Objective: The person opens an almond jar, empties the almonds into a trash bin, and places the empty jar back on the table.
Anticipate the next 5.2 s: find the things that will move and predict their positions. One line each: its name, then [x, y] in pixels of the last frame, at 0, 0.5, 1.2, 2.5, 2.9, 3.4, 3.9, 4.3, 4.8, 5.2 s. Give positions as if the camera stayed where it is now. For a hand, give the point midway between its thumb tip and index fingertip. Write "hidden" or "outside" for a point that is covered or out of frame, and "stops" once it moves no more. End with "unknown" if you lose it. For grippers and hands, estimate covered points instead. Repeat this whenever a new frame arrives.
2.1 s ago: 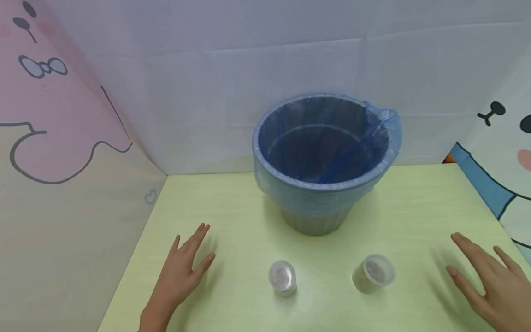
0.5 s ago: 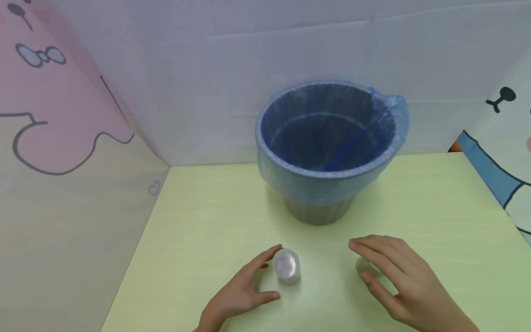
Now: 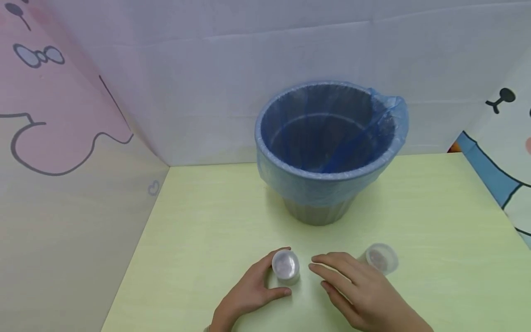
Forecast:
clear plastic almond jar: [287, 271] [289, 274] [283, 282] [282, 284] [280, 286] [285, 291] [284, 288] [282, 280] stops
round clear jar lid: [285, 264] [290, 267] [303, 278] [304, 278] [302, 281] [308, 288] [306, 285] [303, 275] [308, 275] [305, 279]
left hand: [289, 270] [294, 273] [294, 282] [294, 285] [293, 288] [300, 295] [299, 292] [294, 282] stops
right hand: [315, 277] [293, 270] [292, 275] [290, 276] [288, 279] [296, 286] [292, 283] [293, 270] [297, 274] [294, 279]

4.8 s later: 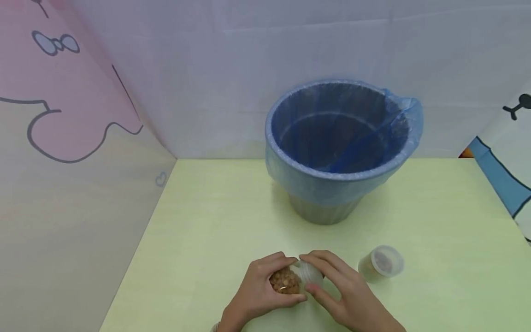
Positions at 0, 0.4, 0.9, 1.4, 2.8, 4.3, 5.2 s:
right hand: [301, 272] [299, 277] [301, 266] [302, 267] [300, 272] [310, 285] [302, 271]

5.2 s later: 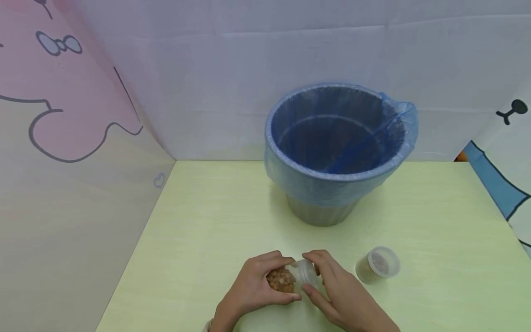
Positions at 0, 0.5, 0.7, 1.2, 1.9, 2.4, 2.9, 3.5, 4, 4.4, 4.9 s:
clear plastic almond jar: [286, 278] [285, 277] [284, 276] [283, 274] [282, 272] [279, 270] [279, 262] [267, 238] [259, 216] [256, 199] [253, 178]
round clear jar lid: [308, 275] [308, 273] [307, 272] [306, 269] [307, 263] [308, 265] [303, 282] [301, 290] stops
left hand: [299, 282] [297, 280] [297, 279] [296, 278] [293, 275] [291, 275] [288, 266] [274, 242] [266, 219] [263, 203] [260, 183]
right hand: [300, 271] [301, 274] [300, 276] [304, 280] [304, 268] [307, 267] [302, 280] [300, 293] [300, 289] [303, 279] [351, 257]

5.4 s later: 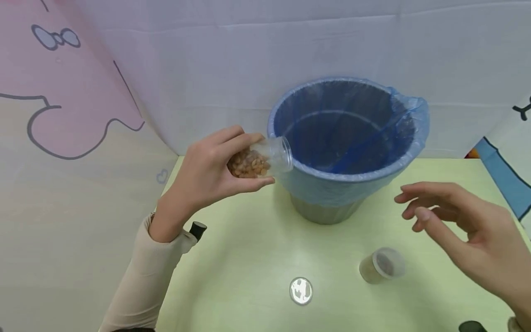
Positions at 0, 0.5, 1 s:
clear plastic almond jar: [259, 160] [272, 145] [283, 130]
left hand: [266, 165] [279, 150] [288, 136]
right hand: [409, 201] [433, 153] [424, 138]

